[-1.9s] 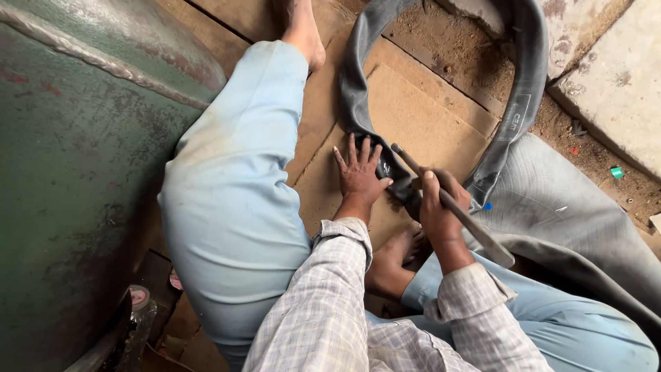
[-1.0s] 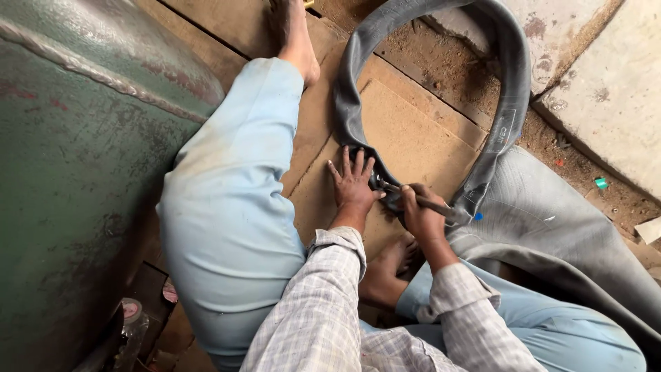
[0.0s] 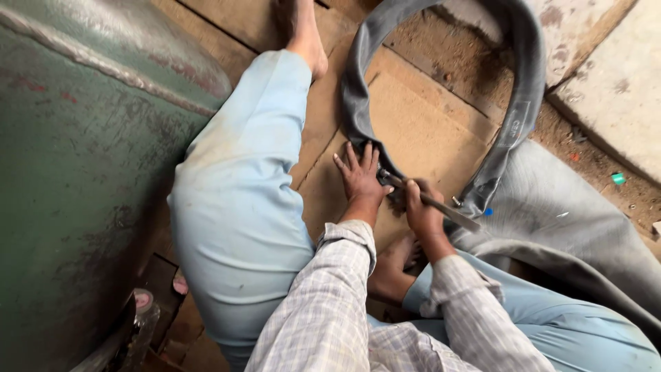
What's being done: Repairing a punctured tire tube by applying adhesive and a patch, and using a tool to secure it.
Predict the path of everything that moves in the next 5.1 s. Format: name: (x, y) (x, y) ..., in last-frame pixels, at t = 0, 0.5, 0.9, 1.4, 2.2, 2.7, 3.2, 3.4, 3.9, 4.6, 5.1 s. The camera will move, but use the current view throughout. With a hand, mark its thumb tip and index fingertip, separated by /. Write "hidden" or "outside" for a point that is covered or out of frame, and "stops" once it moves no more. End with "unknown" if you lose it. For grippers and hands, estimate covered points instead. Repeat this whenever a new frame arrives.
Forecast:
flat metal tire lever: (432, 203) (438, 196) (432, 197) (435, 201) (425, 195) (436, 208) (579, 268) outside (537, 343) hidden hidden
left hand: (391, 189)/(375, 147) (391, 188)/(374, 147) (390, 189)/(373, 148) (390, 188)/(374, 148) (390, 188)/(374, 148) (389, 189)/(372, 148) (398, 185)/(380, 153) (397, 186)/(382, 164) (400, 193)/(382, 169) (497, 140)/(482, 123) outside/(651, 159)
right hand: (416, 179)/(413, 179) (416, 176)/(416, 176) (410, 170)/(409, 170) (413, 174)/(408, 172) (407, 176)/(406, 175) (413, 181)/(411, 178) (570, 222)/(571, 211) outside (518, 348)/(505, 345) outside (490, 285)/(490, 273)

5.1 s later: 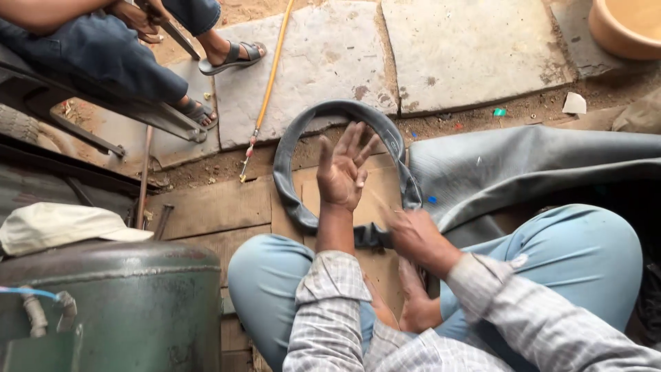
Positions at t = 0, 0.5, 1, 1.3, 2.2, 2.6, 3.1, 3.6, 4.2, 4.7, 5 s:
black rubber inner tube: (367, 236) (367, 236) (367, 236) (370, 232) (401, 219) (374, 160) (375, 196) (352, 139) (347, 102) (364, 92) (414, 226)
left hand: (315, 143)/(354, 127) (289, 166)/(330, 141) (290, 170)/(330, 146) (301, 187)/(308, 192) (290, 183)/(303, 176) (188, 169)/(196, 153) (239, 170)/(241, 153) (309, 160)/(318, 128) (244, 203)/(255, 174) (187, 191)/(185, 188) (276, 214)/(274, 200)
right hand: (395, 229)/(393, 223) (356, 205)/(349, 182) (378, 191)/(384, 183) (419, 198)/(433, 196) (572, 118)/(538, 94) (621, 99)/(558, 94) (533, 123)/(525, 127) (445, 179)/(457, 153) (437, 161)/(432, 153) (537, 111)/(527, 89) outside/(646, 2)

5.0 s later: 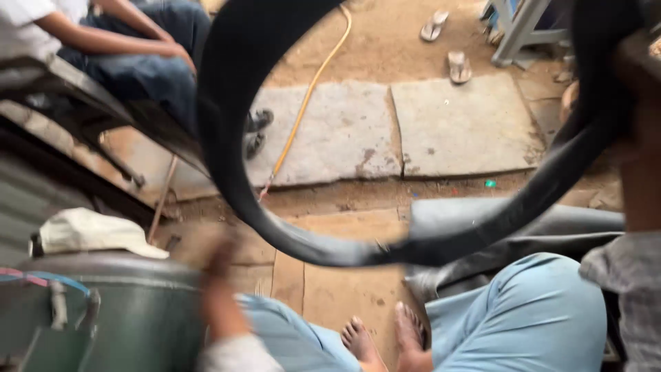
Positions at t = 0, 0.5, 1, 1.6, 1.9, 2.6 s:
black rubber inner tube: (398, 251) (386, 235) (364, 199) (358, 242) (343, 256) (290, 250)
left hand: (275, 234)/(274, 223) (225, 175)/(229, 160) (186, 200)/(188, 192) (225, 194)/(210, 180) (280, 149)/(248, 120) (289, 82)/(278, 63)
right hand: (588, 64)/(557, 89) (548, 120)/(538, 112) (524, 155)/(510, 153) (490, 174)/(483, 179) (468, 191)/(473, 193) (338, 341)/(311, 269)

